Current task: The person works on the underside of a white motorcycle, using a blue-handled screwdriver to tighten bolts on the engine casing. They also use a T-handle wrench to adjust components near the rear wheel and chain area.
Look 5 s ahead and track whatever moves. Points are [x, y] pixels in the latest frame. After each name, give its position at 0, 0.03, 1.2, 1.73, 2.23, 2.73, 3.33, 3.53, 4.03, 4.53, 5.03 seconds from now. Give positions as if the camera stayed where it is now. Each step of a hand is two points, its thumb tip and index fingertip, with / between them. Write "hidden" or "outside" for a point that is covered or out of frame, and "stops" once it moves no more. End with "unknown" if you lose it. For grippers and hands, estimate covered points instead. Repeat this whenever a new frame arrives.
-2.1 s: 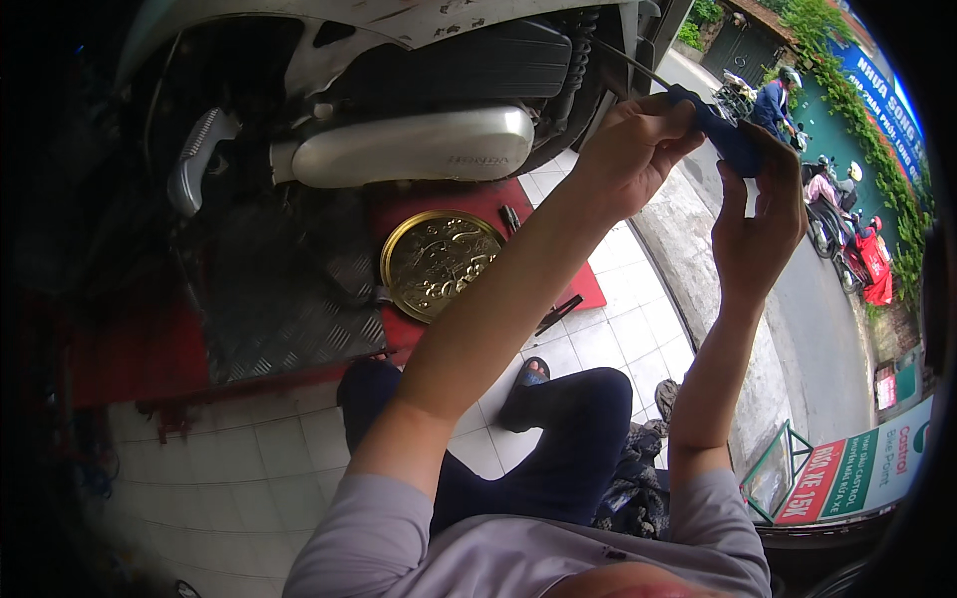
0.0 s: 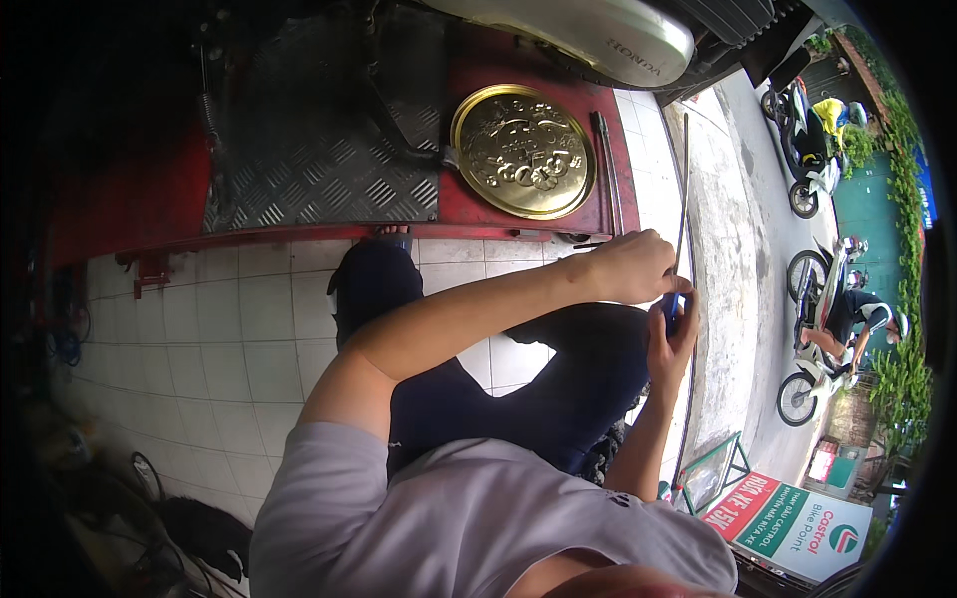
blue-handled screwdriver: [677, 262] [663, 266] [571, 162] [578, 163] [567, 149] stops
metal T-handle socket wrench: [613, 179] [613, 179] [613, 179] [613, 179] [613, 179] [619, 176] [641, 214] [660, 224] [581, 107] [680, 95] [688, 73]
left hand: [685, 292]/[655, 275] [666, 296]/[638, 276] [514, 137]/[520, 127] [527, 159]/[537, 149] [509, 161]/[512, 150] [507, 160]/[504, 149] [516, 159]/[508, 150] [507, 161]/[497, 153] [495, 155]/[485, 143] [487, 154]/[475, 140] [469, 153]/[459, 137]
right hand: [657, 305]/[668, 288] [644, 307]/[653, 293] [575, 190]/[582, 180] [580, 187]/[586, 175] [592, 174]/[590, 165] [610, 192]/[611, 186] [647, 231]/[640, 230] [676, 261]/[662, 239] [609, 41]/[590, 15] outside outside

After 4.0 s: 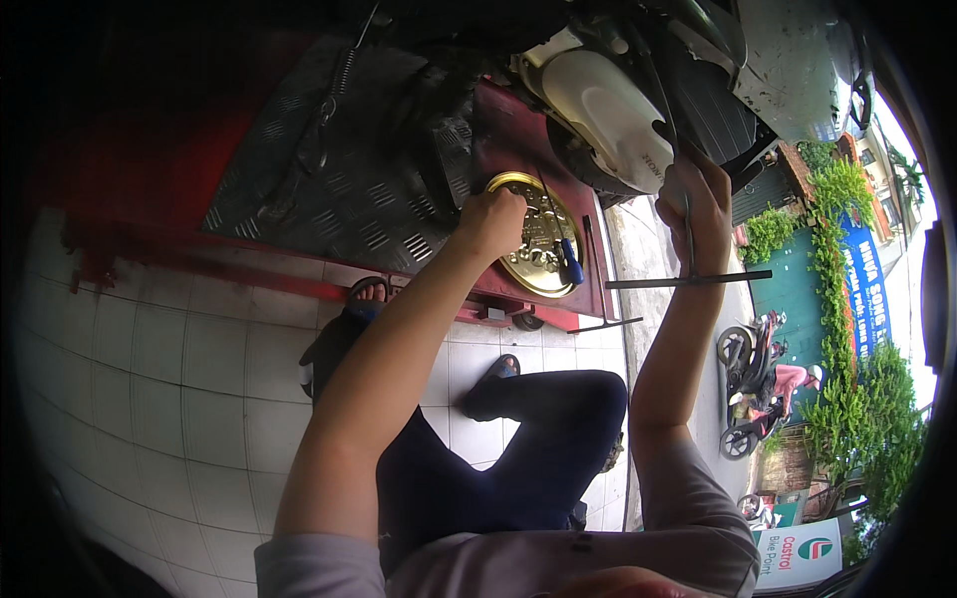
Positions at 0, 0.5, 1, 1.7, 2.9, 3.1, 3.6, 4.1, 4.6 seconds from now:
metal T-handle socket wrench: [683, 202] [742, 201] [735, 187] [728, 174] [745, 152] [740, 146] [762, 155] [738, 149] [743, 152]
left hand: [516, 231]/[508, 218] [513, 229]/[502, 214] [500, 224]/[491, 208] [772, 252]/[762, 235] [735, 284]/[759, 180] [694, 288]/[678, 174] [751, 279]/[755, 182] [680, 316]/[688, 205] [716, 292]/[742, 172]
right hand: [681, 159]/[661, 136] [718, 127]/[701, 119] [708, 126]/[689, 112] [702, 118]/[698, 105] [712, 125]/[688, 105] [717, 120]/[697, 103] [713, 111]/[690, 91] [716, 114]/[694, 90] [709, 105]/[690, 84]

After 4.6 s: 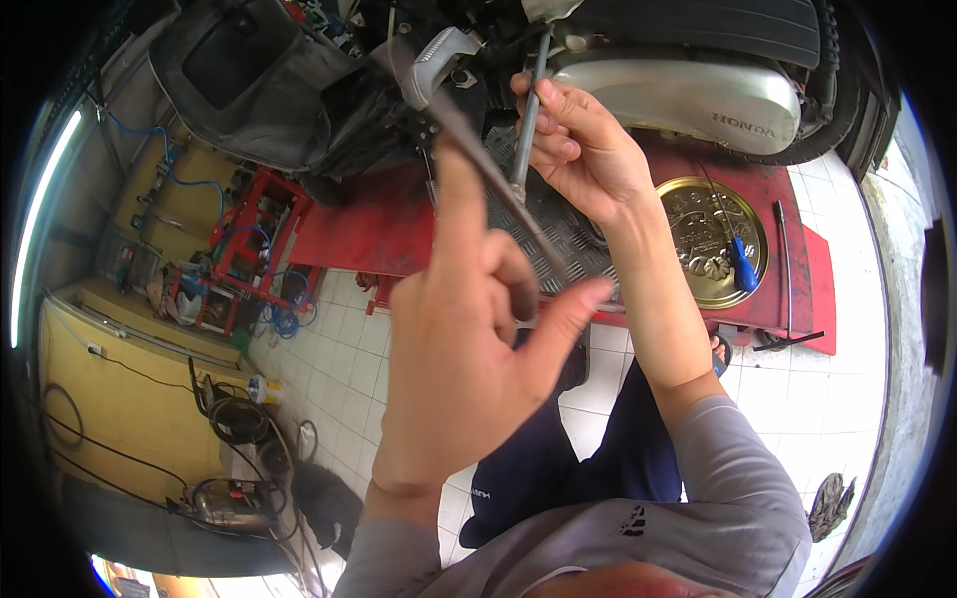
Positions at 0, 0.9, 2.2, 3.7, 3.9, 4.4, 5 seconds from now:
metal T-handle socket wrench: [528, 127] [542, 124] [564, 123] [540, 159] [535, 160] [510, 144] [506, 136]
left hand: [605, 294]/[517, 158] [580, 294]/[524, 214] [610, 273]/[491, 163] [538, 236]/[488, 178] [526, 233]/[486, 186] [508, 202]/[417, 136] [500, 211]/[429, 126]
right hand: [553, 78]/[520, 86] [561, 76]/[526, 85] [575, 69]/[537, 70] [544, 94]/[531, 112] [536, 100]/[531, 119] [519, 110]/[497, 139] [513, 120]/[487, 149]

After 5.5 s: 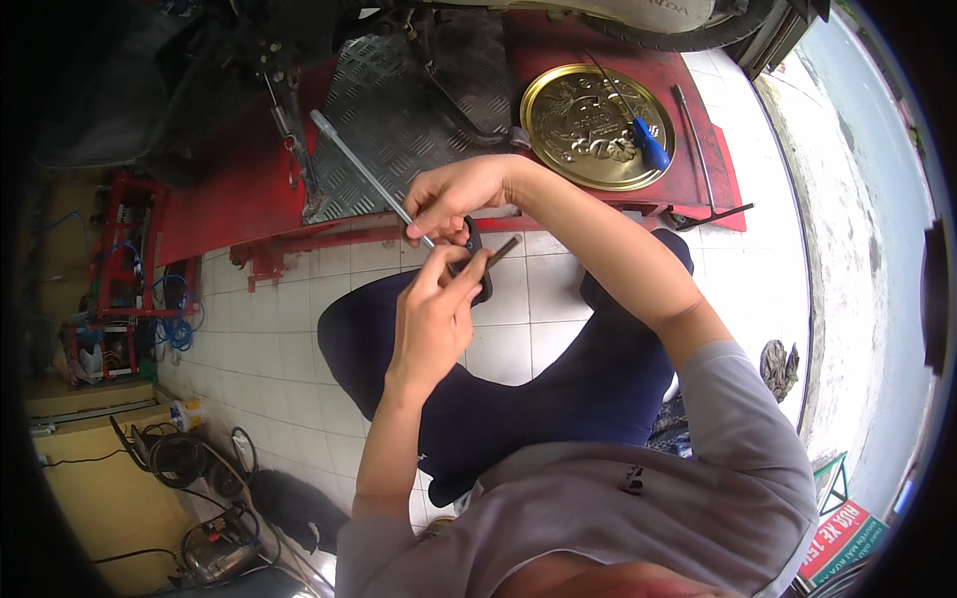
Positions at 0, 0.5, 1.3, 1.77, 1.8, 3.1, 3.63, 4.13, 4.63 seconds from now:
blue-handled screwdriver: [634, 118] [634, 118] [632, 117] [649, 100] [648, 97] [614, 113] [629, 89] [630, 64] [675, 132]
metal T-handle socket wrench: [398, 209] [391, 179] [381, 154] stops
small dark screw: hidden hidden hidden [517, 70] [517, 70] [484, 98] [484, 81] [452, 18] outside
left hand: [468, 288]/[484, 253] [404, 229]/[411, 201] [573, 138]/[571, 128] [534, 76]/[532, 72] [525, 73]/[523, 69] [483, 102]/[489, 97] [479, 79]/[487, 81] [448, 22]/[462, 17] outside
right hand: [407, 235]/[423, 246] [486, 131]/[488, 133] [645, 147]/[655, 135] [669, 115]/[668, 120] [669, 114]/[667, 117] [647, 131]/[644, 110] [692, 93]/[684, 85] [732, 107]/[721, 84] [729, 350]/[789, 283]

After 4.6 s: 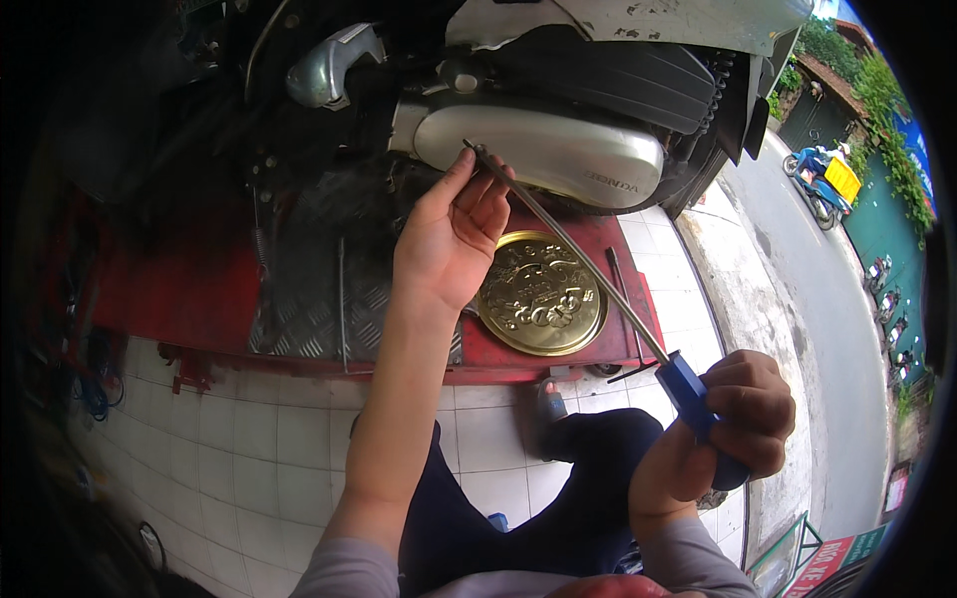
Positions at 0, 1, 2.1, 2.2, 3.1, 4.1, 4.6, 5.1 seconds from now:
blue-handled screwdriver: [636, 326] [775, 212] [759, 192] [754, 183] [769, 170] [758, 163] [773, 147] [771, 139]
small dark screw: [470, 145] [659, 45] hidden hidden hidden hidden hidden hidden
left hand: [466, 153]/[481, 155] [677, 79]/[678, 71] [641, 95]/[620, 42] [642, 89]/[620, 52] [650, 91]/[629, 48] [766, 165]/[771, 163] [747, 135]/[755, 152] [745, 141]/[760, 160]
right hand: [684, 484]/[724, 427] [788, 284]/[811, 288] [755, 250]/[787, 251] [747, 243]/[780, 242] [731, 240]/[777, 232] [766, 284]/[799, 248] [784, 268]/[821, 217] [793, 248]/[829, 235]

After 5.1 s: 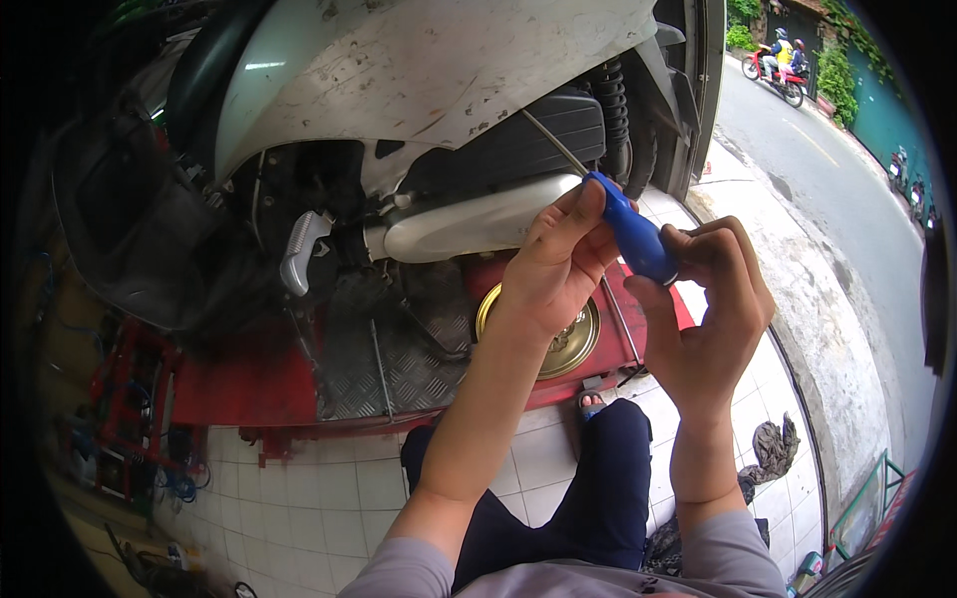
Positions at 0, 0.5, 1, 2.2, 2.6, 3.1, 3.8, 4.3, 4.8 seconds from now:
blue-handled screwdriver: [591, 176] [598, 172] [601, 169] [573, 183] [576, 174] [580, 170] [566, 192] [579, 189] [595, 191]
left hand: [573, 189]/[612, 185] [597, 178]/[623, 173] [602, 181]/[634, 180] [590, 189]/[610, 188] [589, 179]/[606, 178] [589, 176]/[609, 177] [545, 191]/[586, 187] [566, 195]/[604, 196] [554, 192]/[588, 178]
right hand: [625, 270]/[666, 241] [630, 255]/[672, 243] [655, 221]/[687, 249] [614, 226]/[645, 245] [622, 235]/[650, 224] [628, 257]/[671, 242] [579, 282]/[608, 239] [597, 252]/[638, 246] unknown

